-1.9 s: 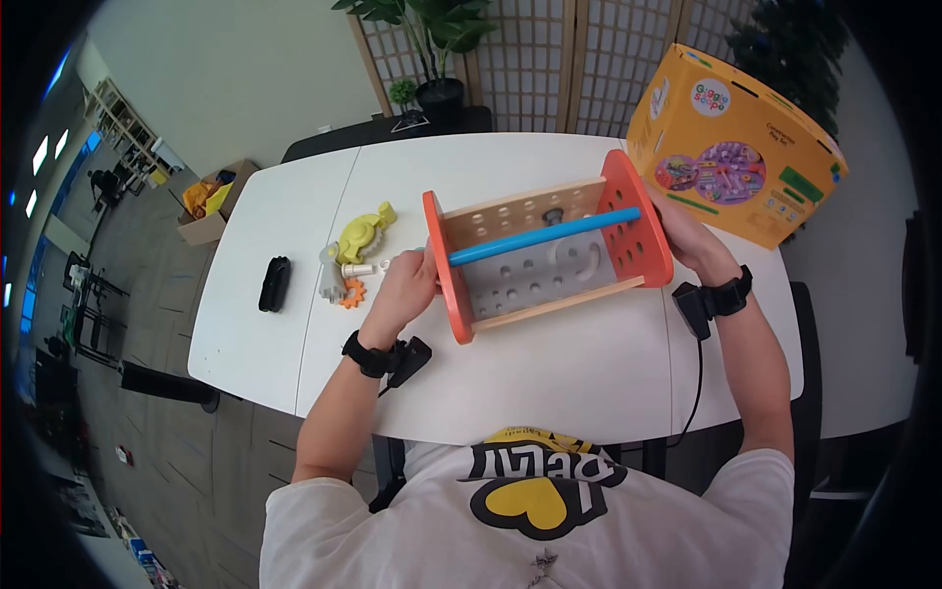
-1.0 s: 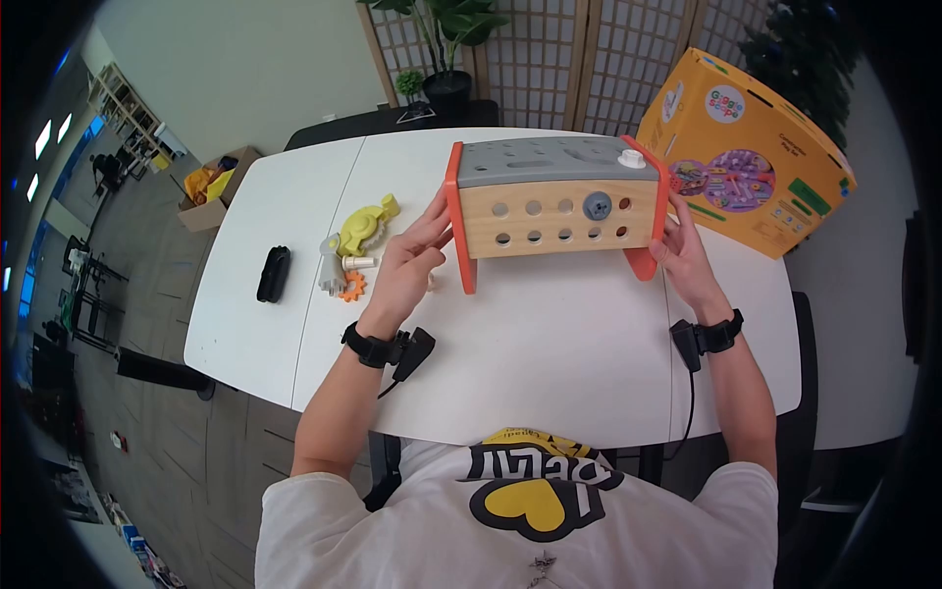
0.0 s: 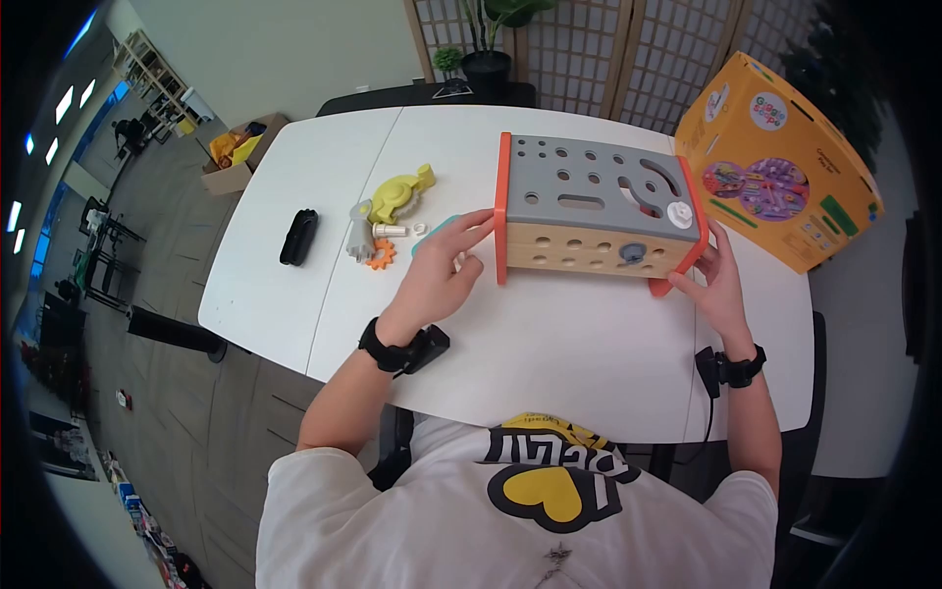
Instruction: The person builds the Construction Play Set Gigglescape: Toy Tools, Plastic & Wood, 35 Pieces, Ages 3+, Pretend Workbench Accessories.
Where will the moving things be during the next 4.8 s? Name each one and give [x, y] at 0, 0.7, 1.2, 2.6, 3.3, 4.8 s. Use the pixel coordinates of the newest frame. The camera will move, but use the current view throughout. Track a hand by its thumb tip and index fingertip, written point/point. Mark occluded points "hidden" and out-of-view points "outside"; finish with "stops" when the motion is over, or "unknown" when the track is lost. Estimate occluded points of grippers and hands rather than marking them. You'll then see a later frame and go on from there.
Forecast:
orange toy gear: [381, 255] [381, 255] [370, 259] [385, 218] [541, 286] [584, 260]
long white toy bolt: [390, 230] [390, 230] [364, 218] [399, 208] [540, 267] [575, 266]
left hand: [469, 260]/[495, 223] [372, 235]/[372, 232] [362, 234]/[354, 218] [413, 244]/[369, 213] [533, 316]/[514, 282] [577, 284]/[594, 213]
right hand: [670, 277]/[696, 213] [510, 334]/[498, 316] [396, 294]/[382, 261] [413, 221]/[421, 183] [543, 305]/[547, 276] [593, 277]/[585, 248]

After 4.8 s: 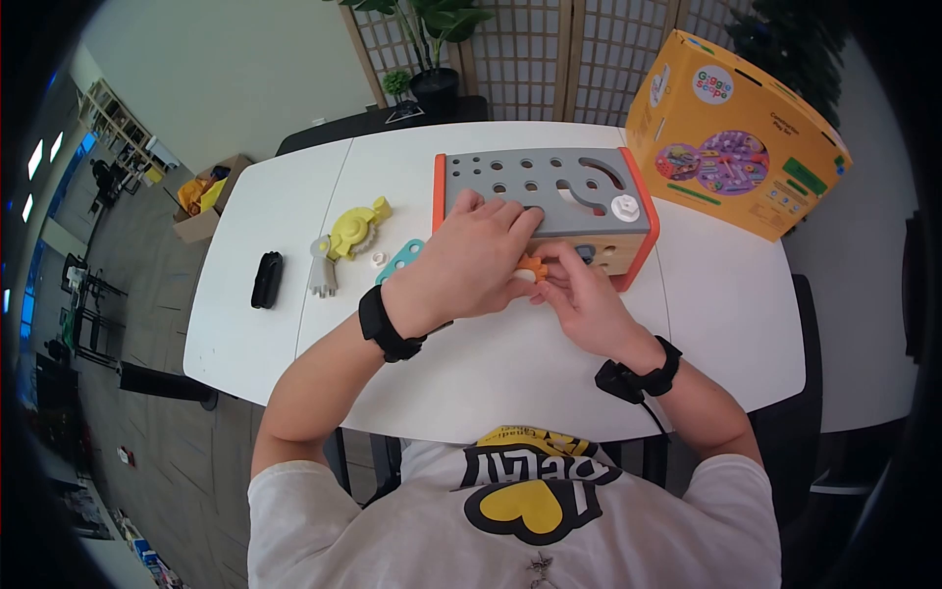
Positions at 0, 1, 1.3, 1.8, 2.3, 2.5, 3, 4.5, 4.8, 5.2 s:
wooden toy workbench with red ends: [548, 214] [535, 217] [535, 217] [530, 222] [528, 222] [531, 221] [551, 231] [557, 223] [548, 218] [539, 227]
orange toy gear: [531, 269] [518, 264] [518, 264] [518, 264] [518, 264] [518, 264] [561, 275] [559, 265] [538, 222] [510, 189]
long white toy bolt: [524, 277] [521, 276] [521, 276] [521, 276] [521, 276] [521, 276] [568, 285] [566, 276] [546, 227] [510, 176]
yellow toy saw with gray mount: [353, 231] [353, 231] [352, 230] [376, 139] [453, 153] [457, 154] [522, 164] [512, 155] [451, 96] [453, 122]
short white toy bolt: [411, 282] [411, 282] [411, 282] [411, 282] [411, 282] [411, 282] hidden [445, 210] [434, 211] [445, 228]
left hand: [529, 293]/[536, 220] [325, 252]/[318, 212] [322, 253]/[319, 222] [385, 151]/[382, 107] [449, 166]/[439, 118] [446, 183]/[430, 124] [411, 291]/[419, 275] [484, 303]/[467, 200] [464, 266]/[430, 171] [430, 222]/[442, 215]
right hand: [546, 284]/[534, 257] [617, 199]/[607, 175] [610, 202]/[595, 182] [608, 200]/[590, 183] [608, 200]/[592, 183] [611, 198]/[592, 182] [630, 190]/[608, 175] [629, 245]/[628, 232] [643, 204]/[634, 202] [637, 203]/[631, 208]

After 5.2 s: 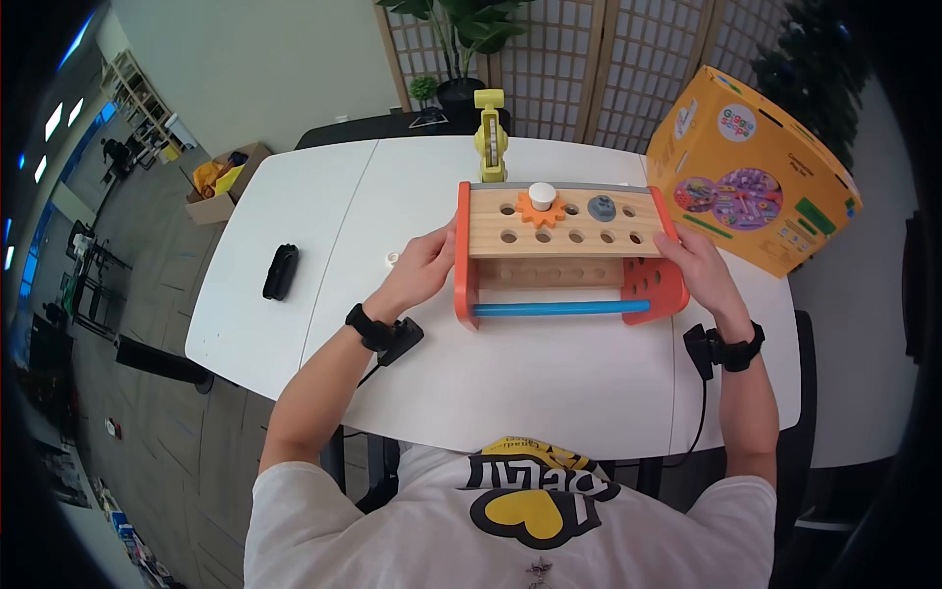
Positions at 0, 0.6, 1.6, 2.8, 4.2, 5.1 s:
yellow toy saw with gray mount: [490, 137] [490, 161] stops
short white toy bolt: [472, 240] [481, 261] [481, 263] stops
small white toy nut: [391, 259] [391, 259] [393, 235] [509, 275] [501, 264] [501, 265]
left hand: [457, 232]/[467, 226] [460, 230]/[462, 249] [400, 241]/[402, 228] [443, 242]/[447, 239] [464, 267]/[464, 262] [464, 269]/[466, 263]
right hand: [657, 232]/[650, 236] [652, 223]/[653, 228] [523, 299]/[512, 268] [521, 280]/[515, 264] [509, 270]/[507, 260] [507, 267]/[504, 262]

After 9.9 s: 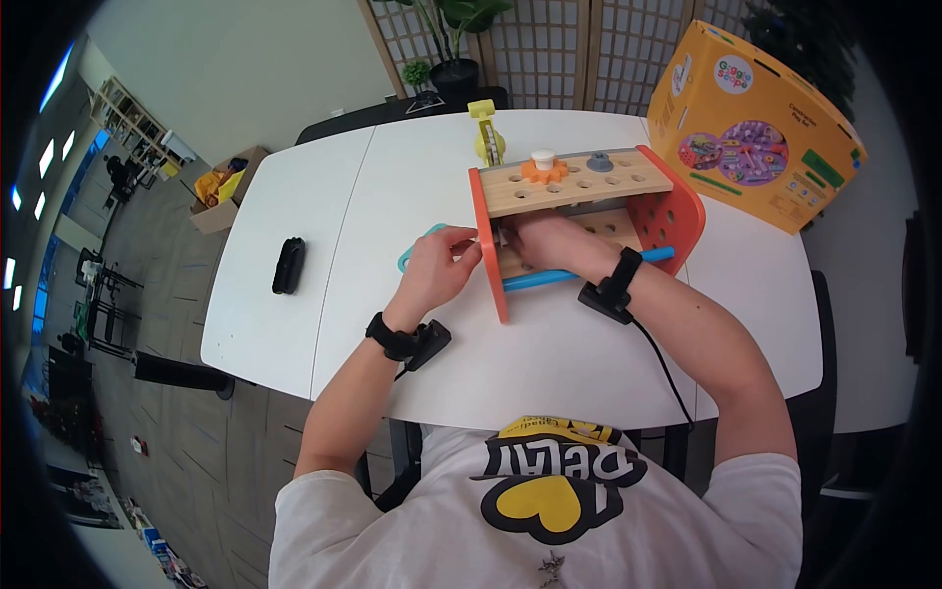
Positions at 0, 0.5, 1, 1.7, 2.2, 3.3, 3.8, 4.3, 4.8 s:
wooden toy workbench with red ends: [577, 219] [577, 219] [577, 219] [577, 219] [577, 219] [577, 219] [577, 219] [580, 223] [567, 189]
yellow toy saw with gray mount: [487, 134] [487, 134] [487, 134] [487, 134] [487, 134] [487, 134] [487, 134] [487, 137] [470, 67]
left hand: [479, 247]/[478, 235] [477, 247]/[478, 234] [478, 248]/[479, 234] [479, 248]/[482, 236] [480, 249]/[481, 237] [481, 250]/[483, 237] [473, 234]/[471, 236] [472, 189]/[484, 210] [467, 199]/[468, 171]
right hand: [513, 237]/[511, 235] [516, 245]/[508, 234] [520, 251]/[505, 237] [523, 252]/[509, 239] [526, 250]/[507, 238] [507, 250]/[506, 240] [534, 254]/[528, 239] [675, 159]/[657, 175] [666, 206]/[665, 146]

